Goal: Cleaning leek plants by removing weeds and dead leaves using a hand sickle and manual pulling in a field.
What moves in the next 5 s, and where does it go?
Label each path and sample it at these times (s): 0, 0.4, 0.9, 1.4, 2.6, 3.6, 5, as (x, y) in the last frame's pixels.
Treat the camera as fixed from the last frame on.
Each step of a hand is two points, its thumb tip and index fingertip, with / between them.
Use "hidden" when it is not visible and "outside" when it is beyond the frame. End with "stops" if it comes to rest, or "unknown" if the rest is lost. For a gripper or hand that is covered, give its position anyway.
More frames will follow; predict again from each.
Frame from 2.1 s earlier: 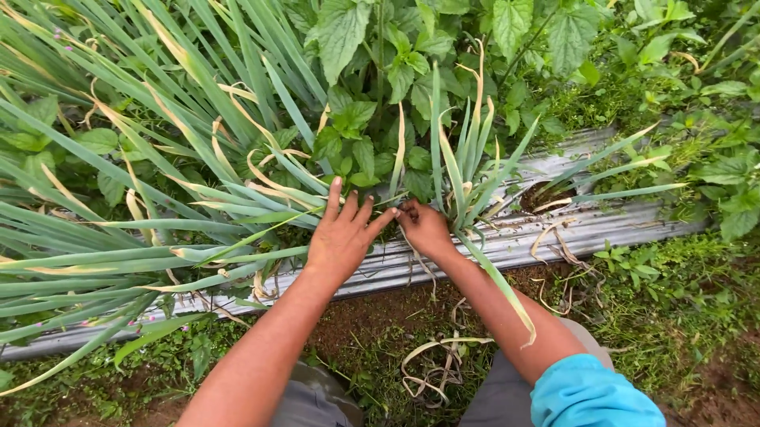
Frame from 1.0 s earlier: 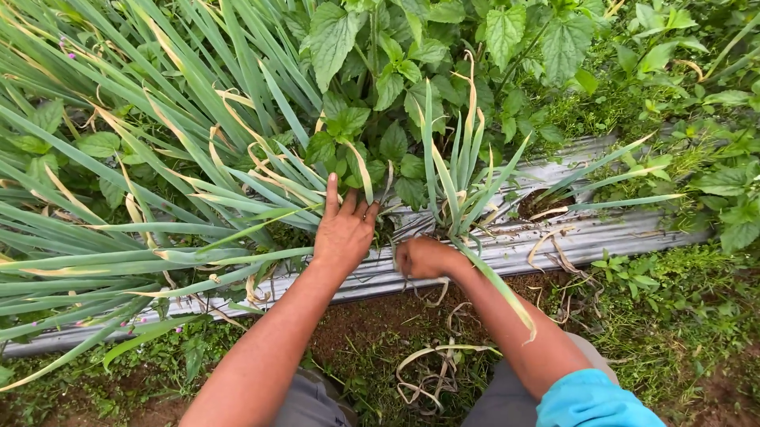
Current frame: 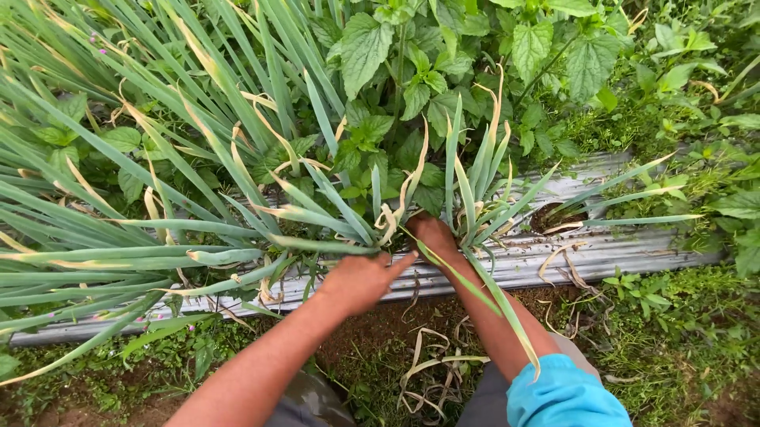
leek plant with yellow-tipped leaves: (356, 223) (350, 213) (352, 211) (354, 210) (356, 208) (349, 219) (390, 206)
left hand: (378, 281)/(414, 254) (369, 276)/(385, 239) (362, 273)/(382, 234) (362, 273)/(381, 234) (360, 272)/(379, 235) (354, 278)/(380, 252) (343, 256)/(337, 252)
right hand: (418, 244)/(418, 242) (417, 283)/(423, 280) (386, 265)/(404, 245) (402, 249)/(404, 252) (389, 252)/(395, 246) (412, 275)/(413, 272) (396, 265)/(385, 253)

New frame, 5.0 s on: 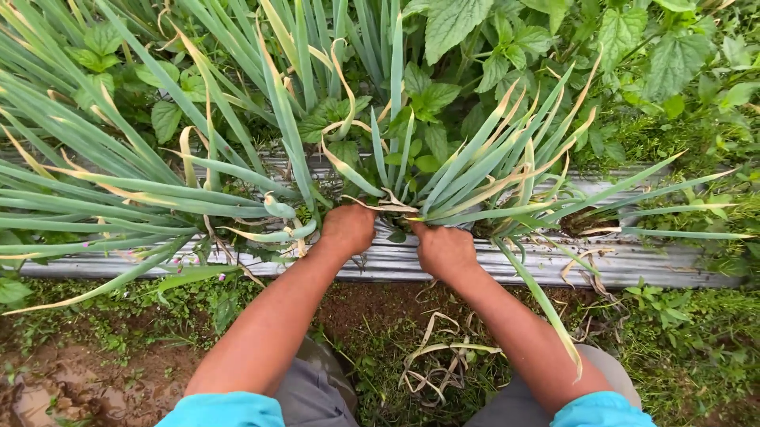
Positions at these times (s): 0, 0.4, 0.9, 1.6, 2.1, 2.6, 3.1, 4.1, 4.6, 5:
leek plant with yellow-tipped leaves: (430, 187) (425, 191) (402, 197) (398, 194) (347, 184) (347, 194) (329, 195) (319, 200) stops
left hand: (371, 232)/(364, 228) (389, 224)/(383, 226) (387, 215)/(383, 220) (443, 368)/(433, 349) (402, 233)/(411, 213) (409, 270)/(429, 226) (393, 255)/(396, 219) (395, 266)/(392, 222) stops
right hand: (425, 249)/(414, 235) (422, 251)/(411, 241) (429, 276)/(438, 273) (441, 238)/(437, 234) (436, 228)/(435, 218) (423, 231)/(423, 230) (421, 219)/(423, 211) (419, 207)/(414, 205) (417, 203)/(411, 200) (427, 199)/(419, 189)

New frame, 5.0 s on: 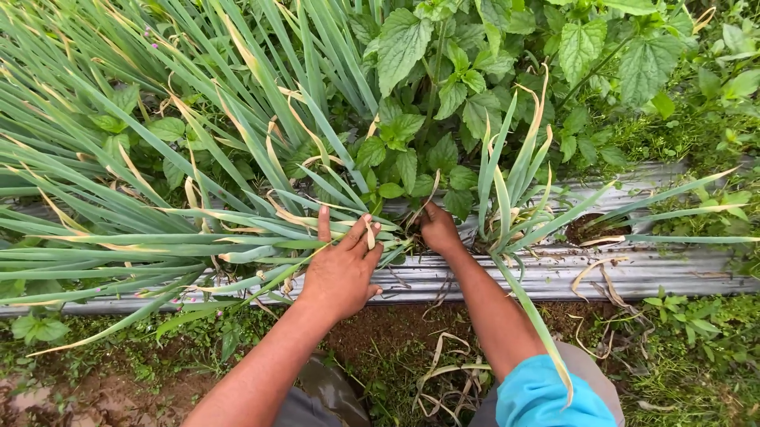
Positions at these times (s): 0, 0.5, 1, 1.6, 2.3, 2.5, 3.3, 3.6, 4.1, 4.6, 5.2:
leek plant with yellow-tipped leaves: (318, 228) (321, 225) (319, 223) (321, 222) (318, 222) (319, 223) (323, 222) (323, 223) (324, 221) (324, 219) (339, 207)
thin leafy green weed: hidden hidden hidden (396, 219) (398, 224) (403, 226) (412, 227) (415, 227) (425, 229) (438, 252) (619, 378)
short withered brown leaf: (427, 198) (447, 174) hidden hidden hidden hidden hidden hidden hidden hidden hidden
left hand: (382, 288)/(380, 245) (384, 289)/(381, 243) (387, 292)/(384, 247) (388, 288)/(382, 245) (383, 290)/(380, 244) (383, 289)/(380, 244) (380, 287)/(380, 244) (380, 288)/(380, 245) (382, 288)/(380, 245) (383, 288)/(383, 244) (408, 288)/(411, 236)
right hand: (422, 216)/(414, 207) (444, 187)/(448, 203) (413, 239)/(414, 235) (409, 234)/(412, 239) (410, 241)/(414, 246) (410, 240)/(413, 245) (417, 241)/(414, 245) (422, 247)/(420, 253) (435, 245)/(436, 253) (461, 278)/(461, 280) outside

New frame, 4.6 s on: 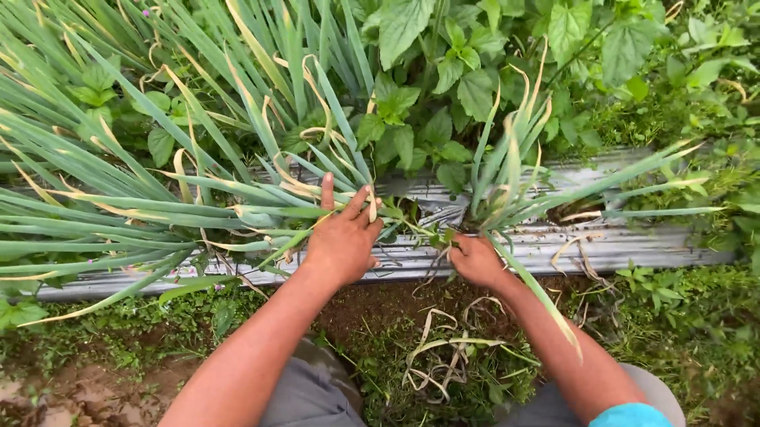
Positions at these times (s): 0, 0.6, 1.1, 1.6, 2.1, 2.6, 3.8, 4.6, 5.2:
leek plant with yellow-tipped leaves: (316, 202) (335, 190) (327, 199) (334, 200) (328, 197) (330, 192) (329, 173) (338, 163) (352, 159)
thin leafy green weed: (427, 234) (591, 349) hidden hidden hidden hidden hidden hidden hidden
left hand: (378, 265)/(377, 223) (403, 264)/(405, 215) (376, 277)/(386, 234) (368, 257)/(383, 246) (373, 262)/(386, 238) (377, 259)/(394, 210) (366, 211)/(396, 182) (369, 199)/(397, 174) (370, 186)/(403, 165)
right hand: (449, 258)/(449, 260) (656, 395)/(659, 393) (448, 283)/(451, 285) (400, 220)/(395, 208) (410, 211)/(399, 208) (412, 217)/(400, 215) (419, 231)/(414, 223) (424, 218)/(416, 211) (439, 316)/(436, 309)

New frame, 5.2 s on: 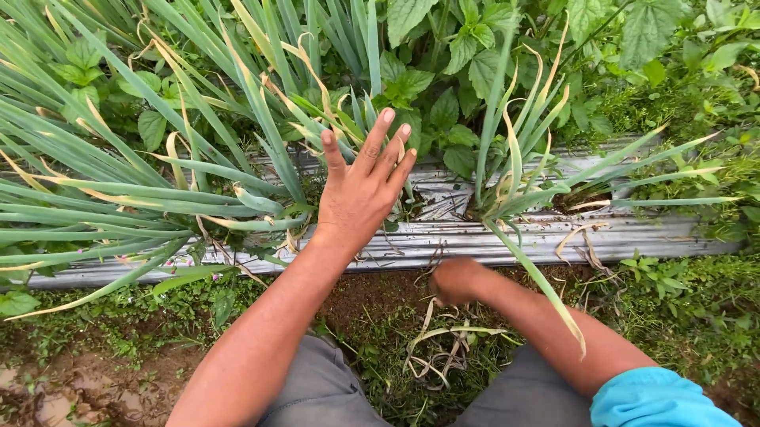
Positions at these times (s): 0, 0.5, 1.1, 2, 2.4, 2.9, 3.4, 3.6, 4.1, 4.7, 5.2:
leek plant with yellow-tipped leaves: (356, 142) (374, 139) (424, 158) (424, 161) (426, 159) (426, 157) (426, 158) (425, 157) (426, 156) (423, 156) (413, 158)
thin dry leek leaf strand: hidden hidden (411, 218) (411, 218) (411, 218) (411, 218) (411, 218) (411, 218) (411, 218) (411, 218) (393, 206)
left hand: (376, 172)/(411, 149) (407, 173)/(441, 155) (389, 229)/(371, 201) (394, 255)/(397, 254) (405, 234)/(387, 222) (413, 229)/(401, 225) (397, 252)/(399, 251) (391, 272)/(387, 268) (378, 228)/(378, 228) (390, 209)/(383, 172) (378, 225)/(386, 230)
right hand: (442, 305)/(439, 297) (399, 222)/(395, 223) (427, 206)/(395, 182) (433, 209)/(398, 186) (432, 210)/(399, 188) (431, 209)/(400, 186) (433, 208)/(401, 187) (430, 207)/(400, 184) (429, 207)/(399, 186) (425, 211)/(397, 189) (423, 216)/(399, 210)

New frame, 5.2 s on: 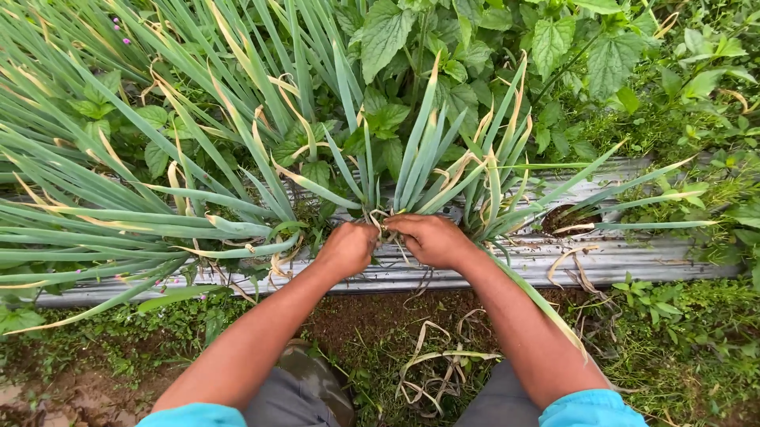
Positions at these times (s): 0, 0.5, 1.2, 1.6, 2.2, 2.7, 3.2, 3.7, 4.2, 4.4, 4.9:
leek plant with yellow-tipped leaves: (398, 184) (389, 199) (390, 190) (387, 192) (390, 198) (395, 200) (381, 201) (357, 208) (311, 207) (307, 204) (303, 207)
thin dry leek leaf strand: (380, 229) (380, 268) (410, 372) hidden hidden hidden hidden hidden hidden hidden hidden
long pale dead leek leaf: hidden hidden (370, 255) (370, 255) (372, 263) (375, 294) (428, 328) (398, 338) stops
left hand: (366, 248)/(374, 253) (365, 293)/(374, 298) (416, 397)/(395, 360) (383, 246)/(360, 228) (378, 248)/(378, 253) (390, 277)/(386, 295) (420, 344)/(418, 335) (456, 265)/(463, 256) (364, 229)/(375, 208) (363, 231)/(378, 206) (362, 240)/(382, 202)
right hand: (407, 239)/(384, 234) (405, 251)/(384, 250) (404, 241)/(384, 226) (401, 240)/(385, 232) (407, 253)/(392, 253) (416, 263)/(401, 258) (421, 253)/(426, 247) (400, 257)/(404, 249) (402, 246)/(399, 227) (393, 223)/(393, 203) (395, 224)/(386, 209)

